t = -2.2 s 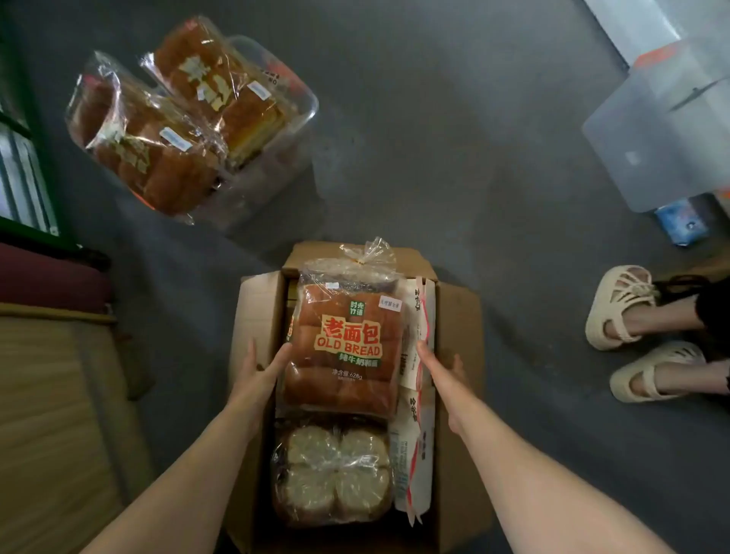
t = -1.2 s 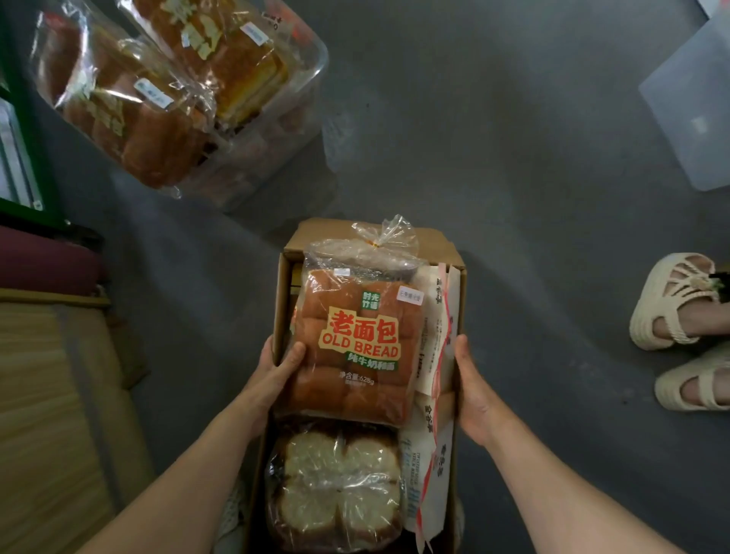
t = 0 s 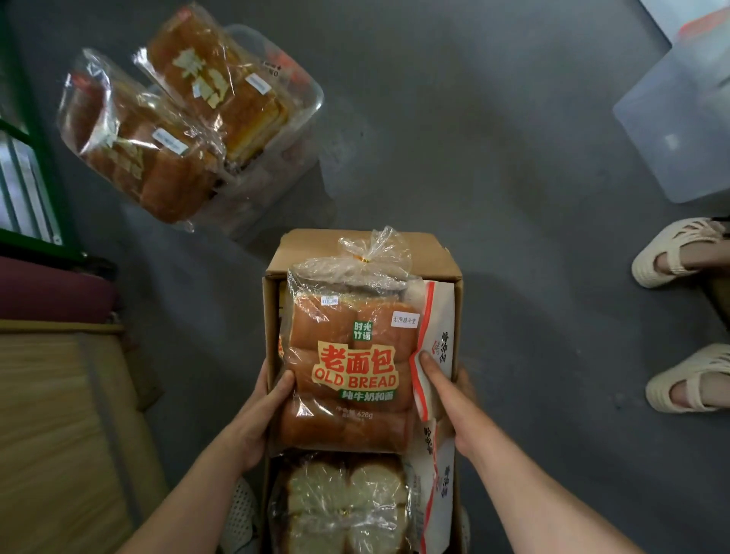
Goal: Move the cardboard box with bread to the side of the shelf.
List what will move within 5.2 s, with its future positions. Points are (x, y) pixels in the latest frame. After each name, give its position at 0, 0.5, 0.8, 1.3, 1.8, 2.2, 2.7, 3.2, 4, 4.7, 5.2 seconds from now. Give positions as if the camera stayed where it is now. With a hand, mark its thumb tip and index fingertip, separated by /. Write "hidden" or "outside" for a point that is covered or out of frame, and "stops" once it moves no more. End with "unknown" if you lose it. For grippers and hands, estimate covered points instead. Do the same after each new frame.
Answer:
cardboard box of bread: (363, 414) (410, 423) (488, 423) (521, 124) outside outside outside outside outside outside outside
bag of Old Bread: (344, 506) outside outside hidden hidden hidden hidden outside outside outside outside
left hand: (301, 381)/(293, 350) (305, 343)/(294, 317) (307, 247)/(294, 255) unknown
right hand: (417, 354)/(431, 356) (504, 301)/(503, 313) outside/(672, 221) unknown

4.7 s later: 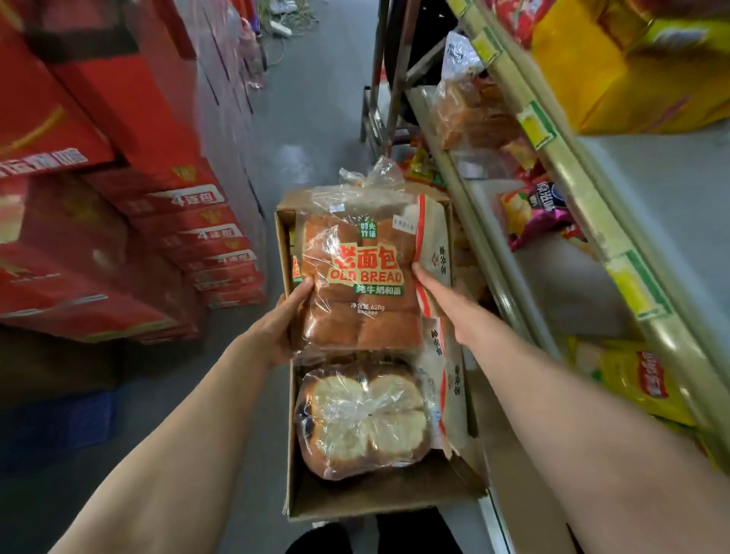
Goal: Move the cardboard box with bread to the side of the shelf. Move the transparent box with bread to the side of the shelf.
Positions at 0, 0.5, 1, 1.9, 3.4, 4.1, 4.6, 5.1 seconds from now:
cardboard box of bread: (376, 352) (369, 290) (361, 285) (351, 278) (342, 287) (342, 287) (342, 287) hidden
bag of Old Bread: (364, 418) (368, 309) (356, 292) (345, 281) (340, 282) (340, 282) (340, 282) hidden
left hand: (320, 282)/(329, 302) (320, 211)/(316, 233) (319, 213)/(324, 230) (320, 217)/(323, 232) (308, 129)/(311, 151) (249, 119)/(254, 143) (30, 296)/(66, 327) outside
right hand: (407, 261)/(415, 282) (385, 188)/(392, 199) (368, 194)/(379, 212) (359, 210)/(369, 223) (332, 135)/(335, 153) (271, 113)/(288, 136) (62, 246)/(118, 250) outside

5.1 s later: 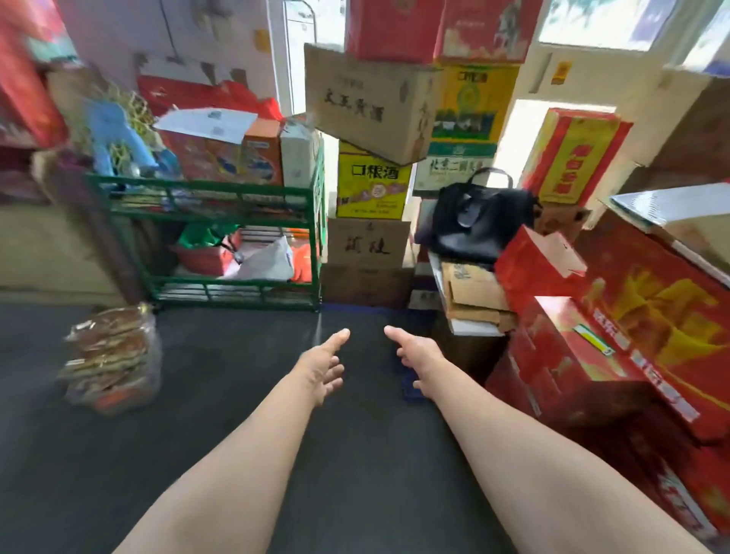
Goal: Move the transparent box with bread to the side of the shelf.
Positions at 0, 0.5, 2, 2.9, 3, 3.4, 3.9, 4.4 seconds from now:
left hand: (351, 333)/(343, 349) (145, 299)/(150, 320) outside (50, 289)/(48, 294) (55, 298)/(53, 301) (71, 318)/(64, 348) (80, 327)/(87, 351) (86, 324)/(92, 341)
right hand: (381, 327)/(395, 344) (176, 286)/(209, 300) (8, 247)/(29, 260) (84, 284)/(98, 295) (92, 293)/(107, 306) (114, 307)/(142, 324) (125, 314)/(153, 336) (126, 319)/(132, 331)

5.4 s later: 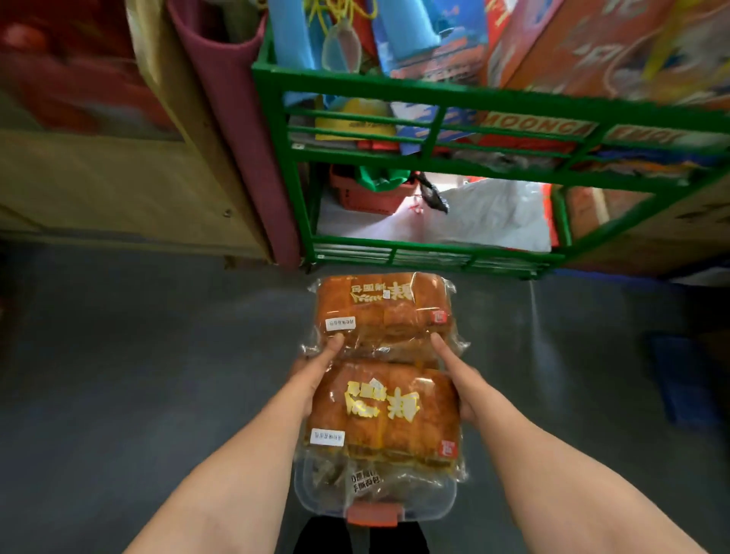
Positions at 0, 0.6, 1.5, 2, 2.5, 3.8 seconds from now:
transparent plastic box with bread: (381, 394) (566, 469) outside outside outside outside
left hand: (351, 336)/(335, 356) (697, 415)/(564, 390) outside outside unknown
right hand: (423, 335)/(424, 361) outside/(710, 510) outside outside unknown

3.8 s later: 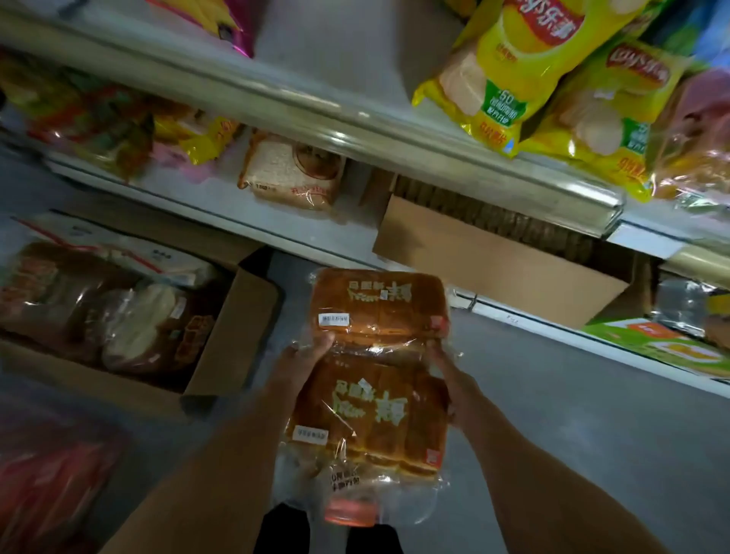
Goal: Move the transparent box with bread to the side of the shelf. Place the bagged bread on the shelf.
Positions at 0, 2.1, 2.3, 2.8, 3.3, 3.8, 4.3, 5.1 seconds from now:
transparent plastic box with bread: (370, 394) (390, 362) stops
bag of Old Bread: (154, 329) (154, 329) (154, 329) (154, 329) (154, 329) (154, 329) (144, 325) (43, 315)
left hand: (336, 332)/(334, 349) (163, 321)/(178, 327) (79, 335)/(114, 340) (30, 354)/(65, 361) (100, 361)/(120, 367) (136, 342)/(130, 360) (145, 341)/(143, 352) outside/(17, 335)
right hand: (422, 341)/(416, 364) (294, 281)/(305, 302) (192, 287)/(224, 309) (73, 296)/(101, 305) (114, 304)/(155, 306) (152, 317)/(171, 294) (159, 315)/(174, 297) (32, 287)/(77, 287)

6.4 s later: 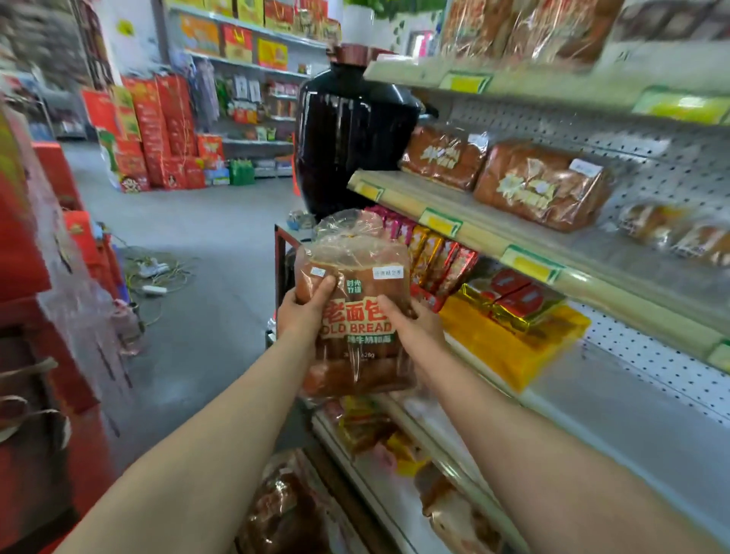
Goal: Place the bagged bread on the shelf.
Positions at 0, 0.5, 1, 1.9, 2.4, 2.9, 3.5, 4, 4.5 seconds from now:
bag of Old Bread: (356, 314) (410, 198) (465, 61) outside outside outside outside outside outside
left hand: (333, 274)/(317, 285) (413, 175)/(376, 174) (450, 21)/(426, 16) outside outside outside/(412, 1) outside/(405, 10) outside/(377, 40) (349, 136)/(335, 165)
right hand: (377, 298)/(384, 303) (442, 175)/(448, 185) (518, 13)/(530, 33) outside outside outside outside (448, 2)/(462, 17) (381, 133)/(381, 157)

